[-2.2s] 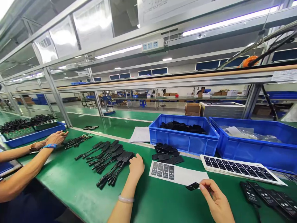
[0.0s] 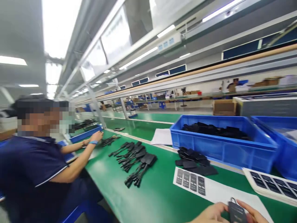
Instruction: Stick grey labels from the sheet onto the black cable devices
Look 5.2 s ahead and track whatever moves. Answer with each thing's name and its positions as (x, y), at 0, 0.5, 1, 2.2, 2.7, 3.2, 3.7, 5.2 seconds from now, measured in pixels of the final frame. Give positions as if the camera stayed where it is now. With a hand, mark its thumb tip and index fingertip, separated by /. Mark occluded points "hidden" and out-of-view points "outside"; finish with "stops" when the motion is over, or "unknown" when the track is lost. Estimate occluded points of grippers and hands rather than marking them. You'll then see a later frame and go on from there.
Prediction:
grey label: (237, 214) (234, 210) (231, 207) hidden hidden hidden hidden hidden
grey label: (201, 185) (201, 185) (201, 185) (200, 183) (213, 194) (236, 212) (245, 219) (235, 215)
black cable device: (237, 214) (234, 211) (231, 209) hidden hidden hidden hidden hidden
black cable device: (151, 160) (151, 160) (151, 160) (151, 160) (149, 160) (176, 162) (232, 216) (233, 217)

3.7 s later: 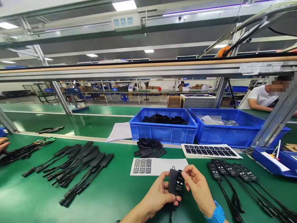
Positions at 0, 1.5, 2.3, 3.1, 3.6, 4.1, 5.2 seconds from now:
grey label: (180, 181) (175, 181) (181, 170) hidden hidden hidden hidden
grey label: (148, 166) (148, 166) (148, 166) (148, 166) (166, 165) (176, 173) (178, 182)
black cable device: (174, 181) (175, 182) (181, 171) hidden hidden hidden hidden
black cable device: (107, 160) (107, 160) (107, 160) (107, 160) (107, 160) (113, 160) (178, 183)
left hand: (180, 201)/(174, 178) (175, 186)/(176, 179) (173, 179)/(176, 170) (184, 209)/(179, 177) (164, 175)/(163, 163) (120, 160)/(115, 158) (183, 194)/(176, 184)
right hand: (182, 171)/(184, 175) (175, 182)/(176, 168) (180, 174)/(179, 159) (152, 164)/(150, 162) (173, 164)/(173, 164) (184, 171)/(183, 172) (181, 170)/(183, 174)

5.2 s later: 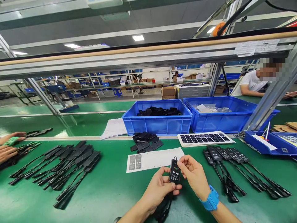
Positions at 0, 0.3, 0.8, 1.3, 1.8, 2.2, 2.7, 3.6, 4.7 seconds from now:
grey label: (175, 173) (176, 173) (176, 173) (176, 175) (170, 171) (170, 170) (167, 166) (154, 164) (170, 190)
black cable device: (175, 173) (176, 173) (176, 174) (176, 175) (170, 172) (170, 171) (167, 167) (167, 163) (163, 165)
black device cover: (175, 173) (176, 173) (176, 173) (176, 175) (170, 171) (170, 170) (167, 166) (154, 164) (170, 190)
left hand: (179, 184)/(173, 174) (179, 181)/(175, 173) (180, 181)/(175, 174) (179, 185)/(173, 178) (171, 169)/(171, 168) (173, 172)/(171, 170) (168, 167)/(168, 162) (160, 174)/(162, 154) (168, 169)/(165, 155)
right hand: (177, 161)/(179, 164) (177, 161)/(179, 164) (177, 161)/(180, 165) (176, 164)/(179, 159) (170, 174)/(167, 158) (170, 175)/(165, 160) (166, 177)/(162, 162) (172, 174)/(164, 162) (170, 174)/(164, 164)

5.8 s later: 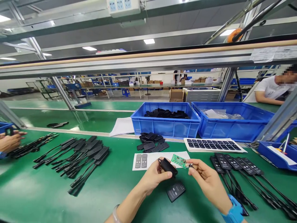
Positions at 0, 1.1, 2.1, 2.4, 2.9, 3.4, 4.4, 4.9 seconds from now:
grey label: (176, 191) (176, 191) (176, 191) (176, 191) (176, 192) (186, 166) (179, 178) (197, 155)
black cable device: (168, 167) (168, 170) (168, 171) (168, 171) (162, 166) (173, 169) (179, 178) (196, 156)
black device cover: (176, 191) (176, 191) (176, 191) (176, 191) (176, 192) (186, 166) (179, 178) (197, 155)
green circuit board with cable: (179, 162) (168, 170) (168, 171) (168, 171) (162, 165) (173, 168) hidden hidden
left hand: (173, 174)/(169, 162) (170, 164)/(167, 164) (169, 166)/(167, 164) (170, 167)/(167, 166) (165, 160)/(166, 160) (181, 182)/(177, 165) (186, 188)/(185, 181) (185, 188)/(180, 164)
right hand: (191, 167)/(186, 162) (175, 178)/(178, 184) (175, 177)/(181, 186) (176, 175)/(182, 185) (182, 196)/(181, 187) (193, 162)/(189, 157) (181, 166)/(182, 176) (198, 162)/(196, 149)

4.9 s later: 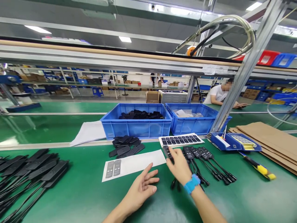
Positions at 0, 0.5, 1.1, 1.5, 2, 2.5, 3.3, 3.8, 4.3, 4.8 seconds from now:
grey label: (117, 168) (117, 168) (117, 168) (117, 168) (129, 174) (148, 171) (150, 175) (152, 175) (152, 176) (147, 171)
black cable device: (168, 153) (188, 154) hidden hidden hidden hidden hidden hidden hidden hidden
black cable device: (56, 173) (56, 173) (56, 173) (56, 173) (56, 173) (84, 164) (151, 176) (153, 176) (152, 177) (148, 172)
white label backing sheet: (135, 164) (139, 167) (138, 166) (138, 167) (142, 165) (139, 163) stops
left hand: (156, 186)/(153, 164) (129, 168)/(131, 154) (103, 170)/(109, 161) (107, 165)/(106, 159) (106, 158)/(104, 155) (91, 162)/(87, 161) (151, 190)/(152, 171) (154, 187)/(153, 173) (155, 188)/(153, 174) (147, 171)/(148, 168)
right hand: (169, 158)/(168, 147) (188, 153)/(187, 149) (145, 168)/(140, 169) (122, 166)/(120, 163) (137, 172)/(137, 172) (154, 166)/(155, 167) (153, 164)/(155, 166) (152, 164)/(155, 167) (152, 165)/(156, 163) (147, 179)/(146, 159)

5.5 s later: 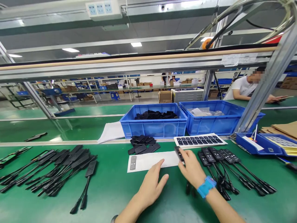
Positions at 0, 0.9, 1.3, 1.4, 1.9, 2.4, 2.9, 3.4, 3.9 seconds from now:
grey label: (133, 163) (133, 163) (152, 158) (166, 160) (173, 166) (171, 173) (170, 175) stops
black cable device: (91, 168) (91, 168) (91, 168) (91, 168) (136, 156) (168, 174) (170, 177) stops
left hand: (167, 174)/(165, 161) (170, 189)/(170, 169) (143, 164)/(145, 154) (122, 159)/(122, 152) (139, 157)/(137, 155) (174, 187)/(166, 164) (174, 190)/(170, 166) (175, 186)/(169, 166) (175, 187)/(170, 169)
right hand: (182, 160)/(178, 149) (137, 162)/(135, 161) (157, 156)/(156, 157) (170, 157)/(170, 157) (178, 160)/(178, 163) (173, 163)/(173, 165) (170, 166)/(171, 167) (170, 167)/(171, 167) (171, 167)/(174, 160)

